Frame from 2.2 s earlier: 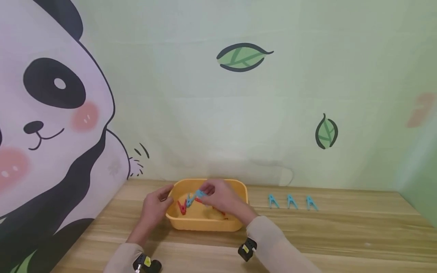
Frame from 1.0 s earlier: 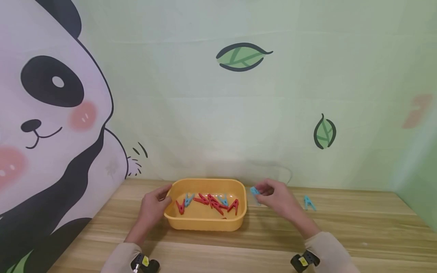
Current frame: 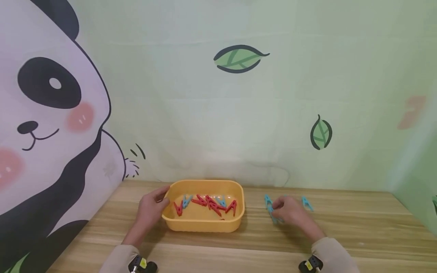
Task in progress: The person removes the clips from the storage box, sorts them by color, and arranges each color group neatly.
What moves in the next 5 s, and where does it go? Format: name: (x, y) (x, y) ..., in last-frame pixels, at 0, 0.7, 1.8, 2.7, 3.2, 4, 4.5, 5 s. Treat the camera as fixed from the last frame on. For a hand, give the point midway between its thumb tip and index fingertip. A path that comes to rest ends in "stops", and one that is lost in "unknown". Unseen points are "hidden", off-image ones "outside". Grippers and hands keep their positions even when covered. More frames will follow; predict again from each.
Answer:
blue clothes clip: (221, 202) (221, 202) (221, 202) hidden hidden hidden (216, 198) (228, 194)
right hand: (266, 205) (265, 207) (234, 184) (216, 193) (215, 194) (212, 193) (212, 188) (223, 186)

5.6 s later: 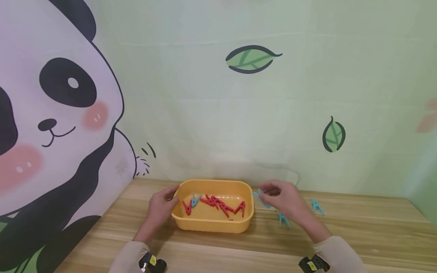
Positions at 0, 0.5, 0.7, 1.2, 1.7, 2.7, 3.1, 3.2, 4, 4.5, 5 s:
blue clothes clip: (262, 197) (269, 200) (273, 202) (289, 210) (302, 222) stops
right hand: (254, 188) (260, 192) (265, 194) (277, 200) (288, 210) (293, 216) (298, 212) (298, 213) (296, 211) (293, 209) (292, 208)

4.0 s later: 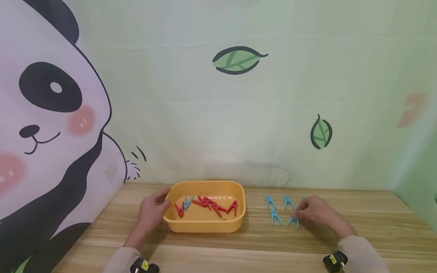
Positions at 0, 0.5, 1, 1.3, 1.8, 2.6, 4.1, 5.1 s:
right hand: (287, 208) (284, 206) (284, 205) (283, 204) (267, 192) (220, 189) (188, 194) (187, 198)

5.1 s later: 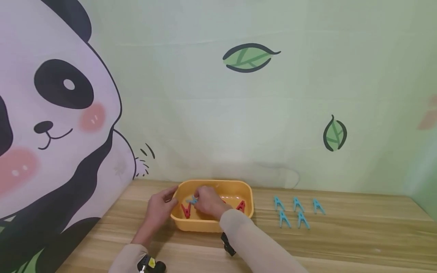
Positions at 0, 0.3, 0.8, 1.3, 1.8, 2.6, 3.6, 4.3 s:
blue clothes clip: (193, 201) (194, 202) (196, 198) (198, 197) (211, 200) (250, 204) (299, 207) (321, 222)
right hand: (194, 196) (197, 196) (198, 194) (201, 194) (214, 197) (249, 200) (293, 203) (315, 214)

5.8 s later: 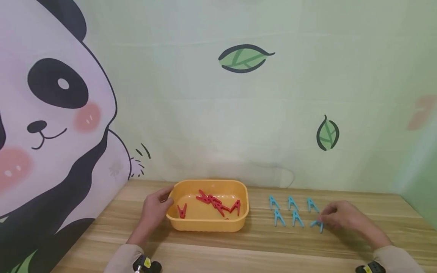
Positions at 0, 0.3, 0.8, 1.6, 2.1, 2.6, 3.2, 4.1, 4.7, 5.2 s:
right hand: (310, 210) (307, 210) (307, 209) (305, 199) (272, 192) (241, 187) (218, 198) (205, 212) (207, 209) (209, 211)

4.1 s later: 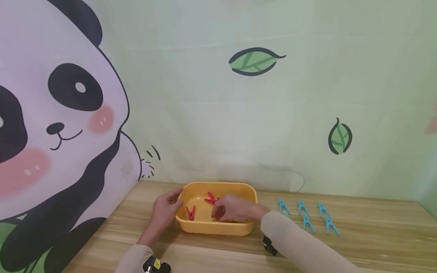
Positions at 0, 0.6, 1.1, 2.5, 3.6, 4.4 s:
red clothes clip: hidden hidden hidden (262, 206) (295, 240) (298, 244)
right hand: (214, 214) (215, 211) (217, 213) (248, 192) (279, 221) (287, 230)

